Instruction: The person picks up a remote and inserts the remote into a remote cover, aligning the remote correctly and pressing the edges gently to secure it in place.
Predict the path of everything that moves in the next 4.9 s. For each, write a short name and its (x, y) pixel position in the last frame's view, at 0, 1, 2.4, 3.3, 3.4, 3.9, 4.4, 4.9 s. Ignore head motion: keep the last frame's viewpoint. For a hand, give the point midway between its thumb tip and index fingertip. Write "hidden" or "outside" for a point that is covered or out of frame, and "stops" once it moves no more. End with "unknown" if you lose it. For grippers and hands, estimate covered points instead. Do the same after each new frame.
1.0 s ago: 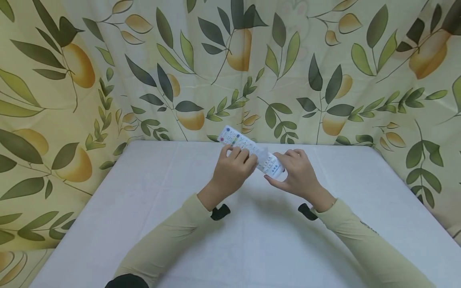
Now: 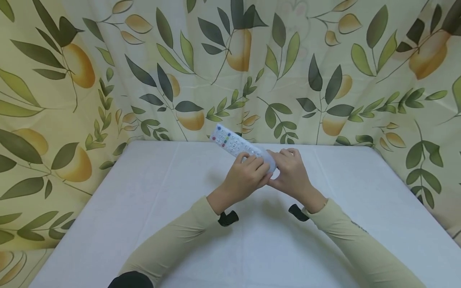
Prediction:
white remote control: (243, 150) (246, 157) (245, 156) (247, 155) (247, 157) (247, 162) (243, 159) (243, 162)
translucent remote cover: (243, 150) (248, 157) (246, 157) (247, 156) (248, 159) (247, 163) (244, 162) (244, 164)
left hand: (276, 171) (252, 152) (248, 154) (251, 155) (253, 157) (253, 163) (248, 160) (248, 163)
right hand: (271, 164) (279, 164) (279, 159) (280, 162) (278, 168) (282, 168) (278, 170) (279, 177)

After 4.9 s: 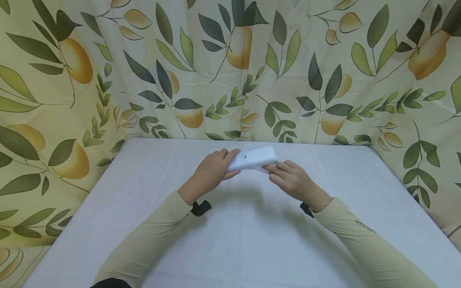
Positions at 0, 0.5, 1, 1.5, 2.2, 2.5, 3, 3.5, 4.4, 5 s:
white remote control: (242, 160) (240, 163) (238, 164) (237, 165) (239, 175) (240, 182) (243, 188) (261, 216) (242, 178) (244, 183)
translucent remote cover: (243, 162) (242, 165) (240, 166) (238, 166) (240, 177) (241, 183) (244, 188) (262, 217) (243, 178) (245, 182)
left hand: (247, 161) (247, 163) (245, 164) (244, 165) (244, 178) (247, 184) (247, 193) (261, 213) (244, 177) (247, 180)
right hand: (278, 175) (277, 179) (279, 176) (272, 174) (278, 186) (282, 183) (279, 183) (267, 179) (286, 177) (280, 183)

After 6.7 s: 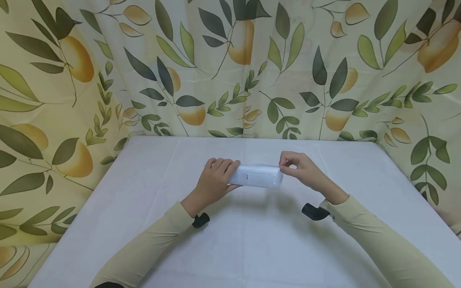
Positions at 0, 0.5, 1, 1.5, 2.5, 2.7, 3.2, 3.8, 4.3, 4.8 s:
white remote control: (246, 174) (243, 190) (242, 176) (243, 176) (242, 171) stops
translucent remote cover: (248, 174) (244, 190) (243, 176) (244, 176) (243, 171) stops
left hand: (248, 173) (249, 184) (246, 174) (247, 174) (246, 170) (248, 172) stops
right hand: (287, 170) (309, 156) (284, 176) (284, 179) (283, 171) (279, 176) (277, 171) (273, 172) (270, 172) (269, 170)

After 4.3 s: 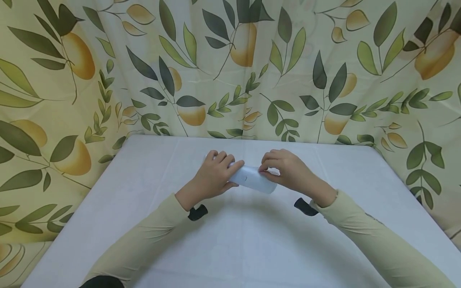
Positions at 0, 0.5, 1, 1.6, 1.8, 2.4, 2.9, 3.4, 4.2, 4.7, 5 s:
white remote control: (244, 175) (245, 173) (240, 171) (241, 171) (241, 173) (245, 177) (240, 174) (240, 180) (241, 182) (239, 184) (236, 186)
translucent remote cover: (245, 175) (245, 173) (241, 171) (242, 171) (242, 173) (246, 177) (242, 174) (241, 180) (242, 182) (240, 184) (238, 186)
left hand: (249, 174) (250, 172) (245, 170) (246, 169) (248, 171) (251, 176) (246, 174) (245, 179) (245, 182) (243, 184) (243, 187)
right hand: (270, 173) (269, 172) (272, 170) (272, 170) (272, 172) (277, 177) (285, 175) (284, 186) (285, 194) (281, 197) (276, 198)

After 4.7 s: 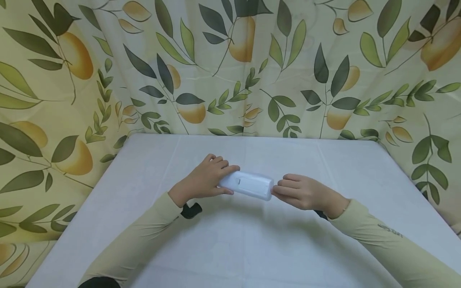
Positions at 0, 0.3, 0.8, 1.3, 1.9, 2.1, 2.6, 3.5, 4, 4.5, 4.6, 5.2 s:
white remote control: (239, 182) (237, 184) (239, 183) (242, 186) (237, 191) (237, 191) (238, 190) (244, 178) (244, 174) (249, 166) (250, 166) (257, 157)
translucent remote cover: (241, 182) (238, 184) (241, 183) (243, 186) (238, 191) (238, 191) (239, 190) (245, 178) (244, 174) (249, 166) (250, 166) (257, 157)
left hand: (244, 182) (243, 185) (245, 183) (248, 187) (242, 191) (242, 191) (242, 191) (247, 178) (250, 173) (236, 164) (236, 164) (244, 152)
right hand: (282, 194) (277, 196) (281, 192) (285, 197) (282, 201) (284, 197) (285, 191) (266, 177) (263, 177) (276, 166) (278, 166) (285, 161)

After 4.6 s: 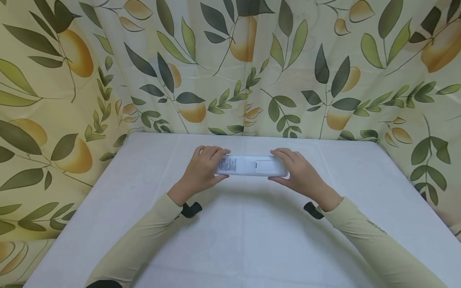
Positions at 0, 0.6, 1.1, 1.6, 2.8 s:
white remote control: (251, 166) (257, 157) (253, 159) (255, 159) hidden
translucent remote cover: (251, 166) (257, 157) (253, 159) (255, 159) hidden
left hand: (236, 164) (244, 152) (262, 143) (259, 131) unknown
right hand: (279, 166) (285, 161) (269, 172) (267, 166) unknown

